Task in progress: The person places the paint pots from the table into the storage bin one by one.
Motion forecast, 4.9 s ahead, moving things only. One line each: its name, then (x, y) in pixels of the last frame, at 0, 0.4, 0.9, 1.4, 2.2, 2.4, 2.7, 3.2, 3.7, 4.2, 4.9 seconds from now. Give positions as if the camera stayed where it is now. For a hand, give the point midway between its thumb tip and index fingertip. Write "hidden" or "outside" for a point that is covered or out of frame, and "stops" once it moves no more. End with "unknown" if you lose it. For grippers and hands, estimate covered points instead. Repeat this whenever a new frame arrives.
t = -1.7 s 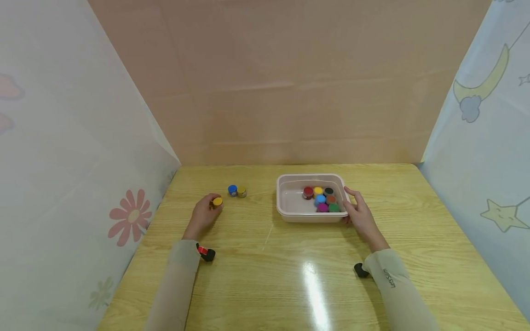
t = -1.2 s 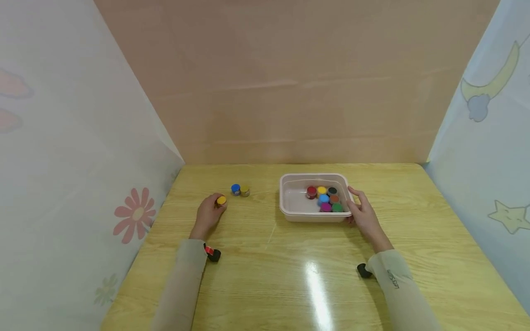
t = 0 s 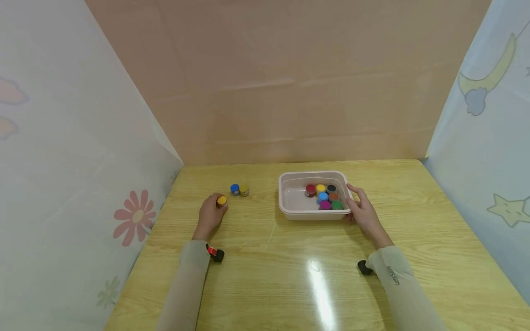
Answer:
yellow paint pot: (222, 201) (229, 200) (240, 197) (250, 197) (274, 192) (282, 190) (289, 188) (299, 189) (307, 190) (312, 189) (313, 194)
left hand: (228, 203) (236, 199) (248, 197) (259, 196) (281, 192) (288, 190) (295, 188) (306, 187) (318, 187) (322, 190) (322, 195)

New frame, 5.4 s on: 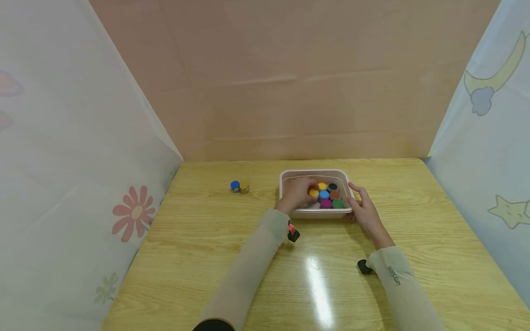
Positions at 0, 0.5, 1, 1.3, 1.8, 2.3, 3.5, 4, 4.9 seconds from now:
ochre paint pot: (244, 188) (244, 188) (244, 188) (244, 188) (244, 188) hidden (245, 187) (251, 184) (269, 179)
left hand: (323, 195) (322, 195) (322, 196) (318, 189) (293, 175) (257, 178) (254, 188) (260, 184) (282, 180)

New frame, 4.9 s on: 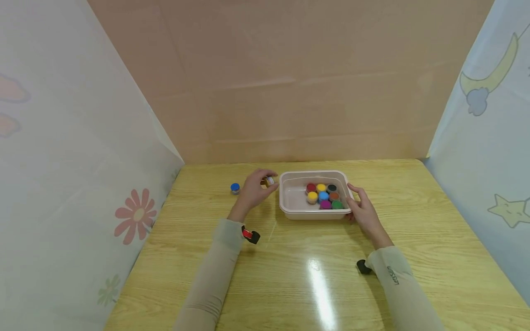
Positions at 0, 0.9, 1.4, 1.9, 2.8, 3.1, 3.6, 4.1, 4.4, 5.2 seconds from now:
ochre paint pot: (269, 181) (290, 186) (299, 191) (307, 195) (314, 200) (315, 202) stops
left hand: (282, 181) (301, 187) (309, 191) (317, 196) (324, 202) (325, 205) stops

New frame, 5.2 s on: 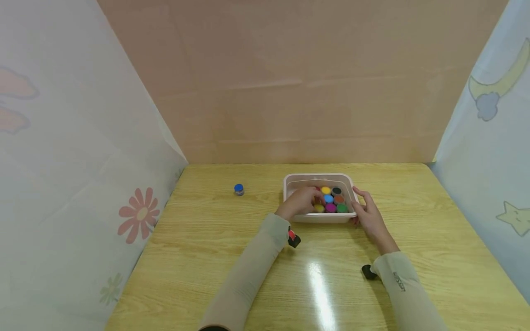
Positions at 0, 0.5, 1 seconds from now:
left hand: (327, 210) (324, 191) (272, 173)

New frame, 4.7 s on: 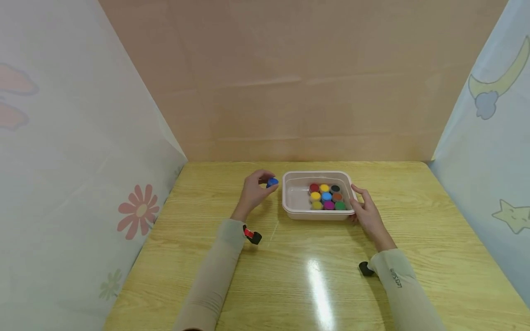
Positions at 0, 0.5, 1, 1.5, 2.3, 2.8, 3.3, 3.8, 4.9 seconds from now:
dark blue paint pot: (272, 183) (281, 181) (291, 181) (296, 180) (303, 181) (302, 182) (305, 184) (306, 185) (305, 188)
left hand: (280, 182) (289, 180) (299, 181) (305, 181) (312, 181) (312, 182) (314, 184) (315, 187) (314, 189)

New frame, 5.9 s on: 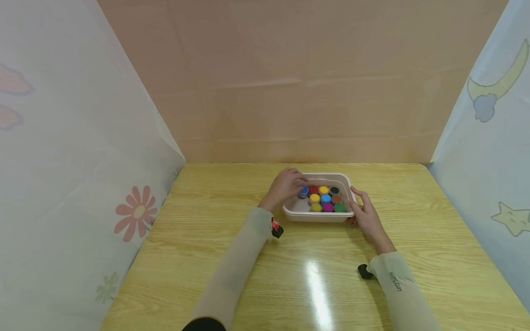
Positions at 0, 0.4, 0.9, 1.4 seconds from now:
left hand: (310, 186) (303, 189) (292, 192) (291, 195)

